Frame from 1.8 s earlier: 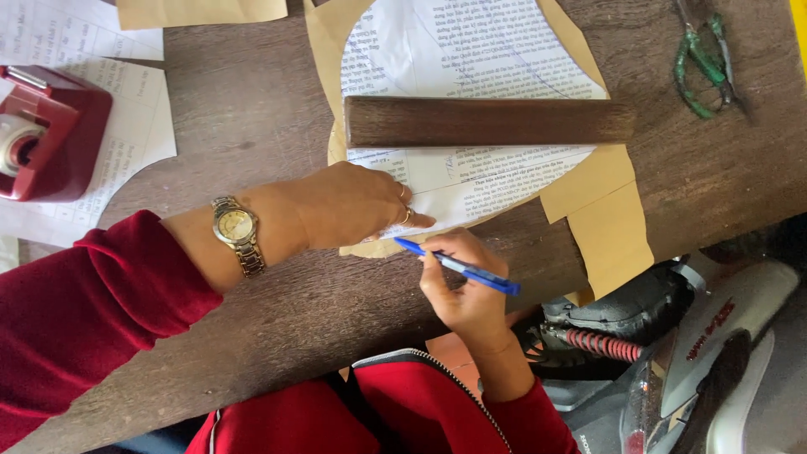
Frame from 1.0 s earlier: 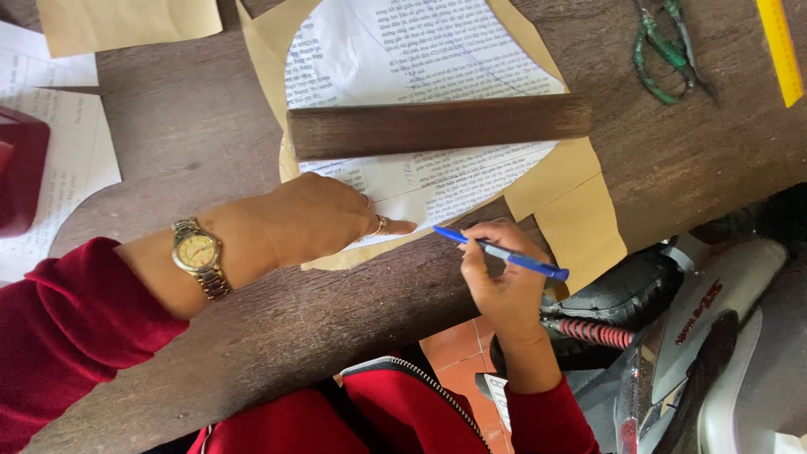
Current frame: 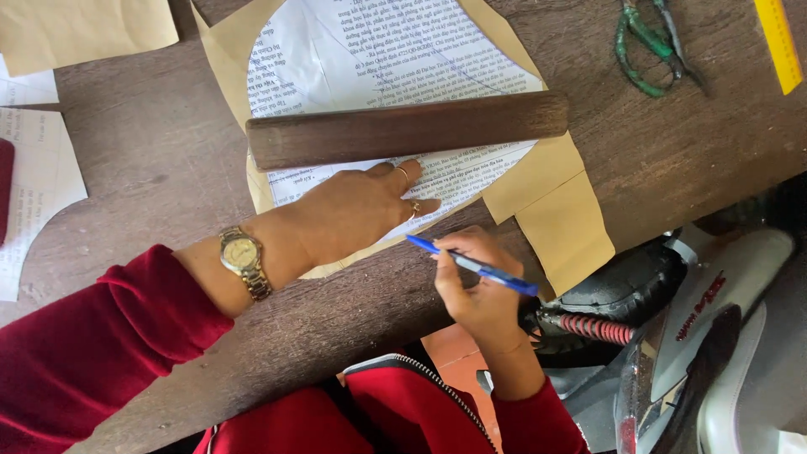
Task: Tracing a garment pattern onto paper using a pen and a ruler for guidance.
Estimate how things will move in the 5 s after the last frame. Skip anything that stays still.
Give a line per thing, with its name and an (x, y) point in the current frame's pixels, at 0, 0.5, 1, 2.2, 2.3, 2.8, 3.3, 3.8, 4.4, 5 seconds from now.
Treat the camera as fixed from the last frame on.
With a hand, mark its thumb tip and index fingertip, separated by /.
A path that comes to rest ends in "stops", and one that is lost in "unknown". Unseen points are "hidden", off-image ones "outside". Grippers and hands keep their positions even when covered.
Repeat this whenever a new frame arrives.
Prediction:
blue ballpoint pen: (472, 265) (455, 266) (489, 251) (541, 221) (550, 214) (575, 201) (561, 209) (563, 207) (597, 181) (604, 173)
left hand: (386, 214)/(418, 208) (390, 217)/(431, 210) (399, 217)/(427, 211) (418, 207)/(449, 202) (417, 207)/(451, 201) (423, 200)/(451, 203) (434, 198)/(456, 202) (443, 196)/(463, 200) (458, 191)/(477, 191) (462, 193)/(501, 164)
right hand: (439, 253)/(437, 251) (429, 255)/(425, 251) (463, 241)/(459, 234) (514, 210)/(511, 207) (523, 204)/(520, 200) (545, 191)/(540, 186) (534, 199)/(531, 195) (538, 197)/(534, 191) (567, 174)/(564, 169) (572, 168)/(569, 162)

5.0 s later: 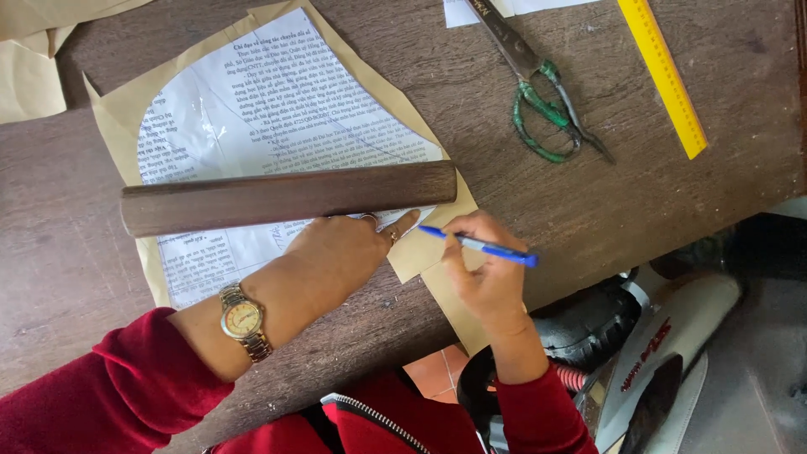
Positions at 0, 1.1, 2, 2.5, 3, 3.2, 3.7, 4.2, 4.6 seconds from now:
blue ballpoint pen: (478, 245) (513, 214) (546, 199) (457, 189) (127, 231) (163, 224) (189, 219) (56, 321) (69, 323)
dark wooden bar: (289, 197) (289, 197) (289, 197) (289, 197) (212, 226) (210, 217) (199, 231) (46, 343) (46, 343)
left hand: (350, 257)/(395, 228) (368, 252)/(393, 242) (370, 255)/(396, 240) (308, 302)/(295, 250) (274, 326)/(269, 295) (285, 317)/(258, 268) (288, 313)/(262, 267) (262, 320)/(257, 274) (251, 328)/(251, 276)
right hand: (450, 238)/(445, 234) (479, 209)/(476, 205) (511, 186)/(509, 180) (403, 183)/(422, 171) (137, 274)/(86, 236) (179, 276)/(120, 224) (202, 266)/(155, 215) (47, 342)/(44, 333) (63, 341)/(69, 337)

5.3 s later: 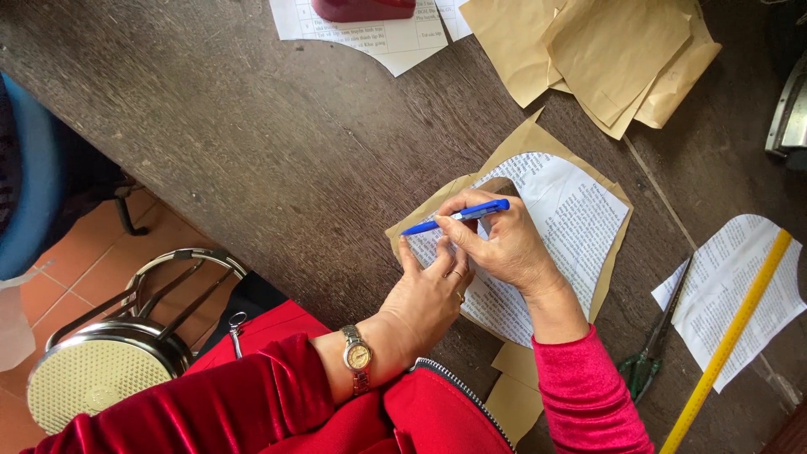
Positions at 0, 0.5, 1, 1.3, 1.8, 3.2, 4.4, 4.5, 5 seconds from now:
blue ballpoint pen: (456, 217) (472, 209) (491, 201) (466, 218) (511, 191) (523, 177) (537, 172) (533, 176) (549, 167)
left hand: (440, 300)/(467, 275) (437, 301)/(466, 276) (441, 300)/(468, 276) (441, 302)/(467, 275) (447, 298)/(465, 275) (456, 269)/(459, 244) stops
right hand: (438, 217)/(439, 217) (453, 208)/(453, 205) (470, 197)/(471, 198) (450, 215)/(448, 213) (493, 186)/(490, 184) (513, 172)/(508, 179) (528, 162)/(524, 169) (523, 163)/(522, 169) (539, 157)/(537, 165)

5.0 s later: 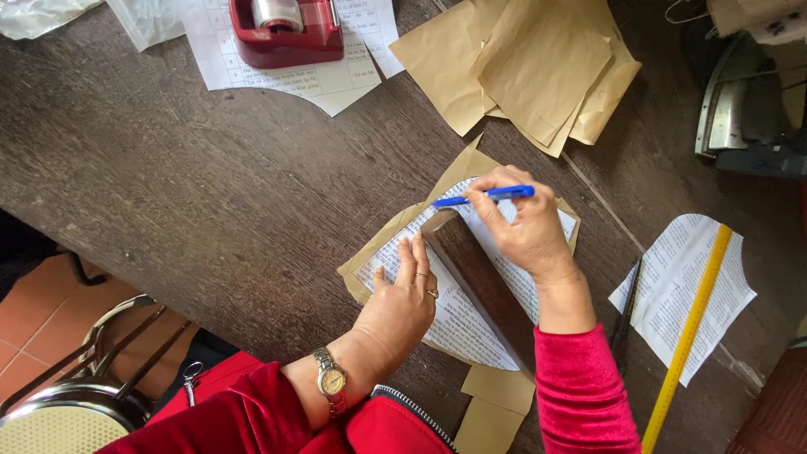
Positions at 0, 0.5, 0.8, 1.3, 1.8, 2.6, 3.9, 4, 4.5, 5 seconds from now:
blue ballpoint pen: (483, 195) (517, 179) (512, 186) (525, 174) (507, 172) (512, 173) (654, 351) (655, 368) (661, 400) (669, 445)
left hand: (411, 298)/(418, 269) (410, 290)/(418, 264) (472, 273)/(441, 233) (522, 281)/(480, 217) (523, 277)/(478, 220) (525, 276)/(477, 223) (509, 283)/(484, 216) (511, 282)/(486, 217) (522, 285)/(490, 222) (515, 285)/(499, 224)
right hand: (472, 186)/(472, 193) (505, 171)/(505, 175) (502, 176)/(501, 182) (516, 163)/(513, 171) (498, 161)/(496, 174) (505, 162)/(501, 173) (647, 350)/(649, 331) (651, 370)/(654, 349) (651, 393)/(659, 382) (677, 435)/(661, 415)

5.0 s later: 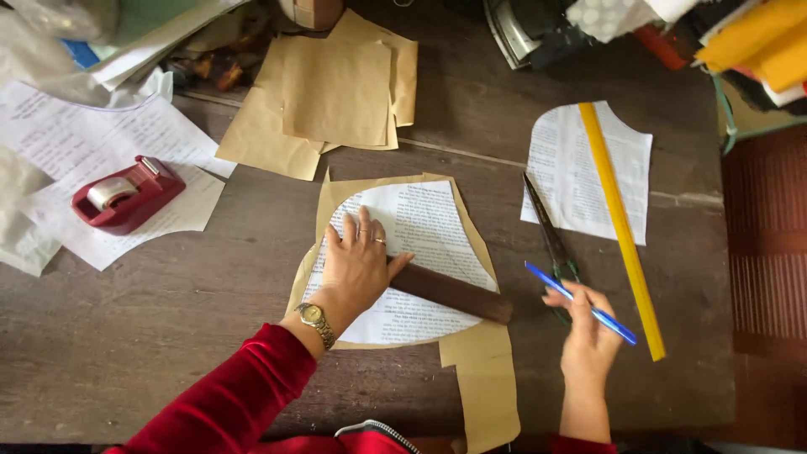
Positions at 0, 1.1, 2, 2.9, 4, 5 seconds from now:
blue ballpoint pen: (580, 303) (476, 280) (491, 203) (456, 167) stops
left hand: (410, 256)/(375, 219) (409, 249)/(373, 222) (422, 249)/(399, 221) (439, 233)/(407, 205) stops
right hand: (578, 292)/(566, 284) (442, 300)/(449, 274) (494, 198)/(475, 182) (430, 167)/(428, 169) stops

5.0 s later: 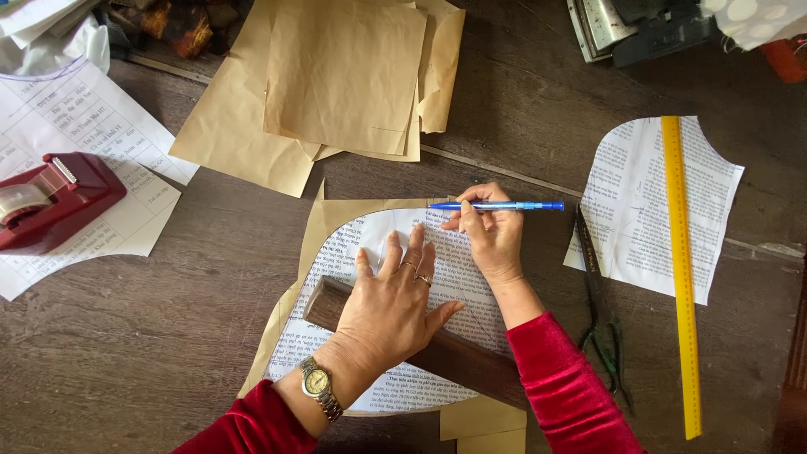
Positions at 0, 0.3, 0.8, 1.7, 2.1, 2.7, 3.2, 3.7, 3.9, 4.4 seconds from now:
blue ballpoint pen: (497, 206) (495, 206) (495, 207) (495, 205) (494, 205) (495, 204) (500, 199) (618, 324) (618, 418) (585, 449)
right hand: (462, 203)/(459, 203) (459, 204)/(457, 203) (459, 204)/(456, 205) (460, 202)/(458, 203) (460, 202)/(457, 202) (458, 203)/(456, 205) (464, 195)/(461, 195) (585, 300)/(580, 290) (596, 388)/(589, 375) (573, 420)/(566, 395)

